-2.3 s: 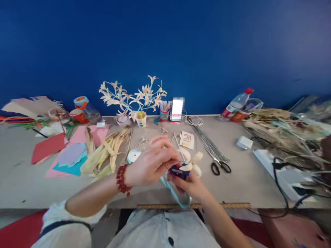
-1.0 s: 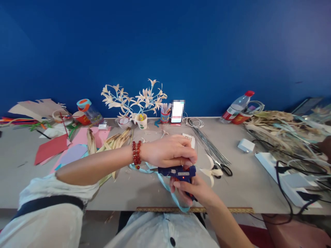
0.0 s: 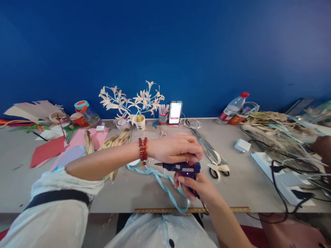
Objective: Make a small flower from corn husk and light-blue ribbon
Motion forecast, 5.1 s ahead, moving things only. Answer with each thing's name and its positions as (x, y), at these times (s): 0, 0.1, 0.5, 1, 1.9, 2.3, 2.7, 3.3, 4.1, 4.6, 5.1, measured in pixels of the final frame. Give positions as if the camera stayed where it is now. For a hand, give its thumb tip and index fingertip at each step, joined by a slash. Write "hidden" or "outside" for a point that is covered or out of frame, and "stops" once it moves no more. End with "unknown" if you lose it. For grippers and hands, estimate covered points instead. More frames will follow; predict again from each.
blue hot glue gun: (185, 169) (185, 169) (185, 169) (184, 168) (203, 165) (201, 163) (195, 167) (189, 170) (194, 151) (189, 155) (189, 155)
small corn husk flower: (217, 167) (217, 167) (218, 167) (217, 166) (171, 129) (167, 142) (167, 146) (163, 145) (130, 142) (125, 146) (124, 150)
light-blue ribbon: (163, 182) (163, 182) (163, 182) (163, 182) (163, 182) (163, 182) (163, 182) (163, 182) (163, 182) (163, 182) (147, 177)
left hand: (196, 158)/(193, 164) (196, 159)/(194, 164) (196, 158)/(195, 163) (196, 158)/(193, 163) (166, 137)/(166, 140) (165, 155)/(164, 159) (165, 158)/(164, 163) (163, 158)/(163, 162) (131, 153)/(131, 156) (126, 155)/(127, 157) (126, 160)/(127, 163)
right hand: (178, 176)/(177, 184) (178, 176)/(177, 185) (178, 176)/(177, 182) (178, 175)/(176, 181) (192, 171)/(189, 176) (190, 168)/(187, 169) (186, 172)/(186, 171) (183, 173)/(184, 178) (196, 157)/(197, 152) (182, 160)/(180, 162) (150, 163)/(150, 163)

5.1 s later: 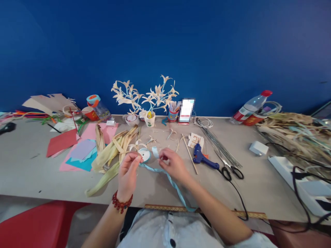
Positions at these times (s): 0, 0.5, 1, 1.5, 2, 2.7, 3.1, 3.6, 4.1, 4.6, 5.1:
small corn husk flower: (137, 146) (167, 149) (175, 151) (178, 153) (177, 155) (176, 156) (175, 156) (177, 157) (176, 158) (174, 155) (175, 155)
light-blue ribbon: (168, 176) (195, 186) (215, 183) (214, 179) (214, 182) (212, 180) (212, 182) (213, 181) (211, 182) (206, 179) (208, 179)
left hand: (139, 156)/(139, 159) (167, 161)/(167, 165) (175, 163)/(175, 167) (176, 164)/(175, 169) (176, 165)/(175, 171) (176, 167)/(175, 172) (175, 167)/(176, 172) (176, 169)/(177, 173) (176, 168)/(175, 174) (173, 165)/(173, 169) (174, 165)/(175, 170)
right hand: (160, 161)/(160, 161) (189, 170)/(189, 173) (185, 168)/(185, 169) (182, 160)/(185, 162) (180, 159)/(184, 162) (179, 158)/(184, 162) (179, 159)/(183, 163) (179, 160)/(183, 163) (179, 162)/(182, 162) (186, 165)/(187, 162) (183, 164)/(185, 159)

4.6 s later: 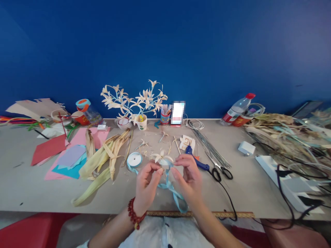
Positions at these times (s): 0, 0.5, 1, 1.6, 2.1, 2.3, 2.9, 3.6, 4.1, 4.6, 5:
small corn husk flower: (162, 158) (163, 159) (163, 161) (168, 163) (171, 161) (171, 161) (164, 156) stops
light-blue ribbon: (169, 185) (169, 185) (170, 186) (172, 191) (171, 192) (171, 191) (168, 187) (172, 186) stops
left hand: (160, 169)/(161, 173) (162, 169)/(162, 174) (162, 172)/(163, 176) (163, 174)/(167, 177) (164, 172)/(168, 167) (165, 169)/(168, 166) (162, 163)/(163, 162) stops
right hand: (173, 169)/(174, 166) (170, 168)/(171, 162) (167, 165)/(172, 170) (169, 166)/(174, 173) (170, 164)/(176, 172) (170, 164)/(176, 172) (169, 168)/(165, 165) (169, 162)/(169, 164) (168, 162)/(167, 164) (168, 161)/(167, 161) (167, 161)/(167, 161)

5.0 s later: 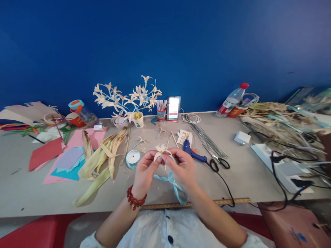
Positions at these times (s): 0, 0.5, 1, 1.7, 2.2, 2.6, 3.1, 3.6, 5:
small corn husk flower: (162, 152) (162, 152) (162, 154) (165, 157) (167, 152) (168, 153) (169, 153) (167, 151) (164, 148)
light-blue ribbon: (171, 179) (169, 180) (169, 183) (169, 186) (169, 184) stops
left hand: (161, 158)/(161, 157) (161, 158)/(162, 159) (162, 160)/(162, 162) (164, 162)/(165, 165) (162, 161)/(165, 159) (164, 160)/(169, 159) (164, 159)/(167, 159) (164, 156)/(165, 157) (165, 156)/(167, 158)
right hand: (163, 156)/(163, 156) (164, 157)/(164, 160) (164, 158)/(166, 157) (165, 161)/(166, 161) (165, 156)/(166, 158) (167, 156)/(171, 158) (167, 157)/(172, 157) (168, 155)/(170, 157) (168, 153)/(169, 156)

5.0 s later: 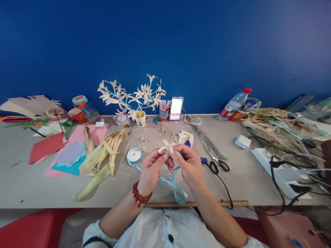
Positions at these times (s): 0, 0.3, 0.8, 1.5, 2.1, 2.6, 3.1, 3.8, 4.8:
small corn husk flower: (168, 147) (167, 148) (164, 151) (164, 152) (161, 152) stops
light-blue ribbon: (173, 182) (172, 183) (174, 186) (176, 189) (176, 190) (175, 189) (174, 189) (175, 188) (174, 186)
left hand: (168, 155)/(170, 157) (168, 156)/(170, 159) (164, 154)/(163, 151) (162, 156)/(162, 153) (162, 156)/(161, 154) (161, 155)/(158, 154) (162, 156)/(159, 153) (162, 155)/(160, 150) (162, 156)/(162, 155)
right hand: (172, 152)/(172, 155) (172, 152)/(173, 155) (169, 156)/(168, 158) (169, 158)/(166, 159) (168, 156)/(167, 157) (166, 155)/(167, 155) (166, 156)/(166, 159) (165, 156)/(164, 159) (167, 157)/(167, 163)

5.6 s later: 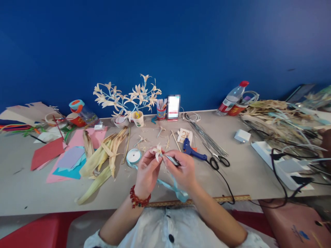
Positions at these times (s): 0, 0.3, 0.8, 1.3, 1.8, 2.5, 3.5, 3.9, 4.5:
right hand: (165, 158)/(163, 161) (165, 159)/(162, 161) (165, 158)/(163, 163) (165, 157)/(165, 158) (165, 158)/(167, 160) (165, 158)/(167, 159) (165, 163)/(168, 161) (164, 159)/(167, 161) (164, 161)/(169, 163)

